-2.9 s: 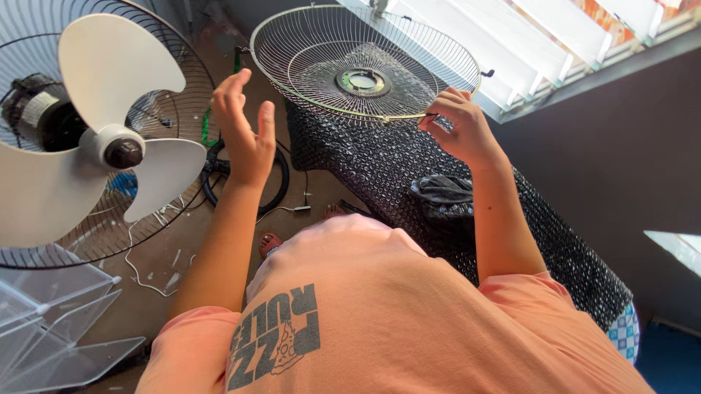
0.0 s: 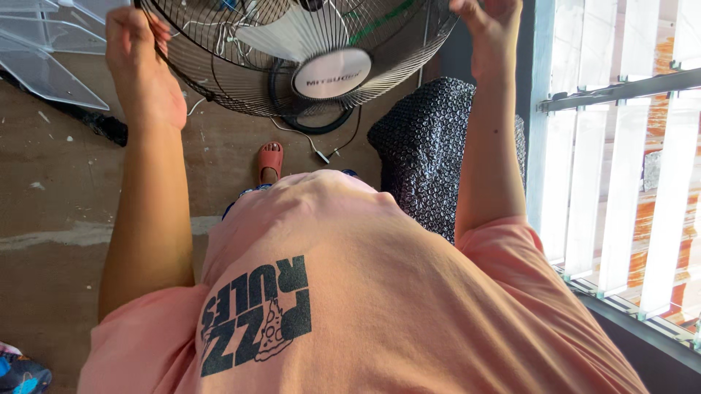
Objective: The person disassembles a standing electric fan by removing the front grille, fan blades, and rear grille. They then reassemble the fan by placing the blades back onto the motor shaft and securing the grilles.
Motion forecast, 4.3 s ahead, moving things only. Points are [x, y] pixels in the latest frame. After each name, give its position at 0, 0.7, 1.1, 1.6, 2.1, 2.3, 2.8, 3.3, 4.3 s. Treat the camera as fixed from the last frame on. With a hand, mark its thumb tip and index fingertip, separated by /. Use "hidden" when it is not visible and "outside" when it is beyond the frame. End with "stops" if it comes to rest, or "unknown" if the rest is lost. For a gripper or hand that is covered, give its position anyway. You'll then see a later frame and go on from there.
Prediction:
black wire front fan grille: [307, 60] [318, 100] [320, 100] [323, 101] [324, 52] [315, 35] [309, 16] [309, 15] [314, 9]
left hand: [137, 14]/[145, 24] [170, 109]/[158, 101] [171, 102]/[159, 98] [168, 102]/[159, 99] [159, 64]/[152, 65] [148, 31]/[144, 38] outside outside outside
right hand: [450, 8]/outside [437, 95]/[461, 58] [438, 94]/[465, 57] [442, 93]/[471, 54] [447, 52]/[473, 4] [450, 22]/outside outside outside outside

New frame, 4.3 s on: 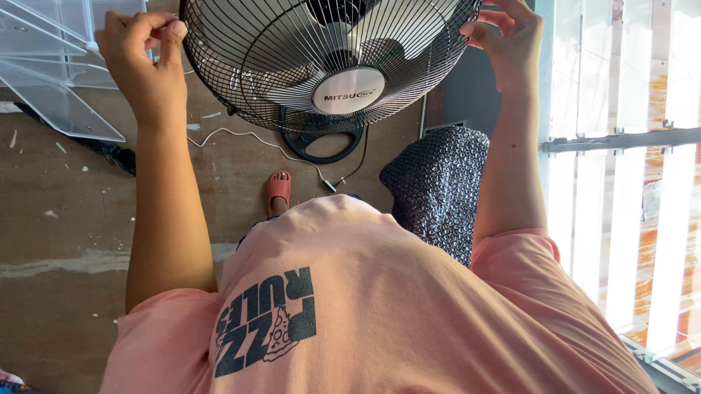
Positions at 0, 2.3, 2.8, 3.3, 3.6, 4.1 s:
black wire front fan grille: [331, 61] [320, 61] [320, 58] [330, 52] [347, 64] [332, 69]
standing electric fan: [337, 37] [337, 37] [337, 37] [347, 36] [357, 40] [363, 42]
left hand: [181, 25]/[175, 25] [170, 30]/[168, 31] [172, 24]/[173, 29] [194, 30]/[187, 35] [220, 45]/[214, 51] [233, 50]/[228, 56]

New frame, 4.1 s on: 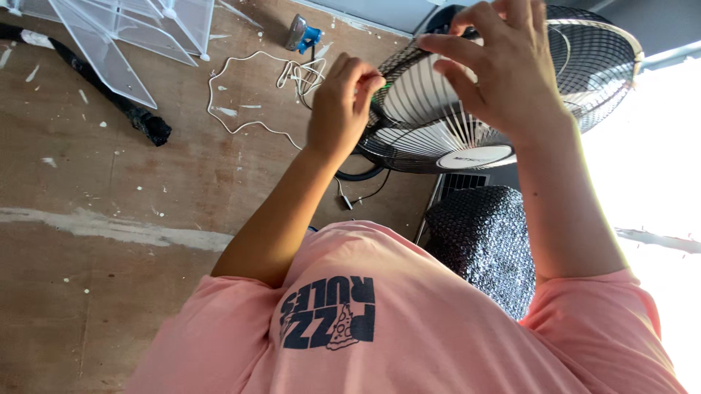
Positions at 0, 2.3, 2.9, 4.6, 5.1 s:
black wire front fan grille: [476, 115] [466, 105] [497, 98] [447, 82] [430, 78]
standing electric fan: [482, 93] [464, 90] [480, 83] [435, 50] [429, 51]
left hand: [382, 76]/[373, 79] [315, 93]/[320, 93] [406, 116]/[364, 34] [539, 105]/[549, 69] [537, 101]/[545, 73]
right hand: [448, 67]/[432, 48] [398, 110]/[400, 20] [494, 108]/[577, 39] [528, 123]/[528, 112] [522, 121]/[523, 108]

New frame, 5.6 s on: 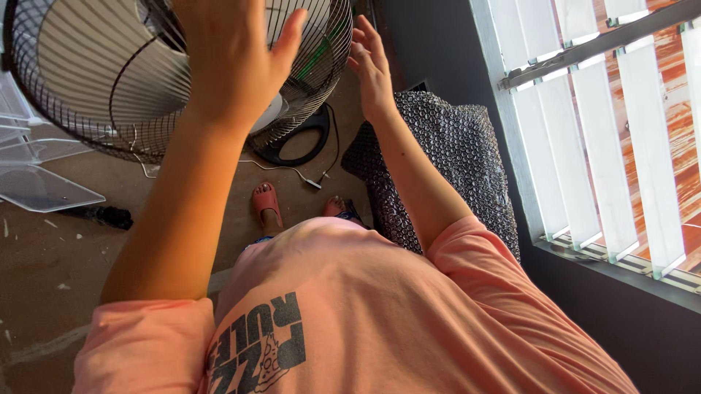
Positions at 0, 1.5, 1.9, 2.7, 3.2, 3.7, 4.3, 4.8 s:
black wire front fan grille: [181, 74] [139, 124] [139, 124] [148, 100] [157, 112] [168, 105] [179, 104] [171, 104]
standing electric fan: [192, 38] [148, 87] [148, 87] [161, 72] [164, 83] [176, 79] [187, 77] [179, 80]
left hand: [286, 30]/outside [131, 200]/[59, 183] [110, 180]/[21, 161] [135, 124]/[8, 92] [76, 115]/[46, 87] [64, 111]/[61, 107] [65, 108]/[62, 111] [64, 110]/[63, 113]
right hand: [358, 45]/[362, 18] [328, 128]/[340, 92] [288, 119]/[292, 89] [224, 184]/[211, 170] [61, 92]/[21, 58] [71, 73]/[74, 58] [71, 64]/[87, 50] [42, 59]/[22, 37]

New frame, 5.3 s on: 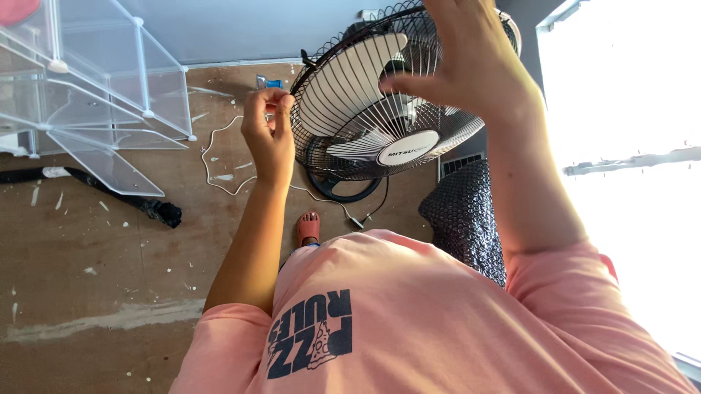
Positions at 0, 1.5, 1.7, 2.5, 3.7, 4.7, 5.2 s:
black wire front fan grille: [403, 107] [440, 100] [448, 95] [433, 92] [423, 98] [392, 100] [381, 107]
standing electric fan: [399, 93] [434, 85] [443, 82] [427, 83] [420, 88] [396, 87] [386, 98]
left hand: [289, 95]/[286, 99] [428, 123]/outside [430, 126]/outside [428, 122]/[459, 0] [425, 121]/[455, 2] [461, 144]/[514, 65] [460, 118]/[511, 68]
right hand: [390, 89]/outside [464, 111]/[505, 37] [526, 5]/[524, 5] [482, 13]/[477, 16] [558, 52]/[562, 30] [459, 137]/[474, 110] [452, 140]/[470, 112]

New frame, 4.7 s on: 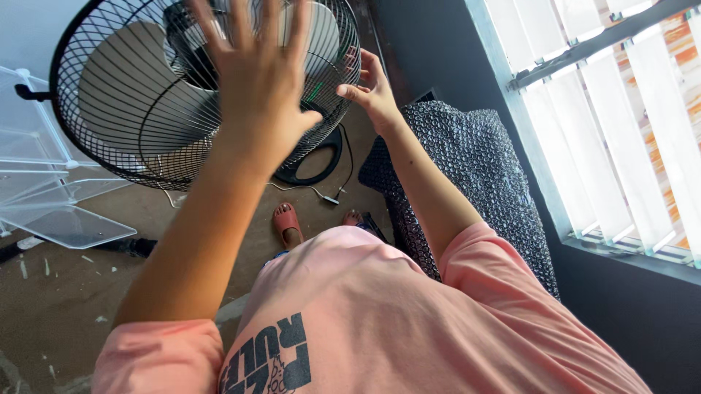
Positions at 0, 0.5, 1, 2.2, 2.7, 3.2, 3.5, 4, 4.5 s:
black wire front fan grille: [203, 93] [203, 103] [204, 104] [202, 101] [204, 100] [207, 99] [200, 99] [221, 99] [217, 106]
standing electric fan: [214, 71] [221, 84] [215, 83] [215, 80] [215, 78] [222, 80] [219, 82] [220, 79] [205, 90]
left hand: [316, 110]/outside [329, 69]/outside [322, 47]/outside [324, 48]/outside [337, 32]/[337, 5] [332, 59]/[339, 1] [347, 49]/outside [188, 129]/[17, 77] [169, 172]/[37, 154]
right hand: [338, 91]/[354, 50] [333, 98]/[349, 55] [365, 60]/[348, 59] [362, 69]/[350, 78] [367, 73]/[353, 74] [320, 117]/[370, 51] [318, 112]/[360, 45] [316, 113]/[352, 37] [310, 113]/[344, 39]

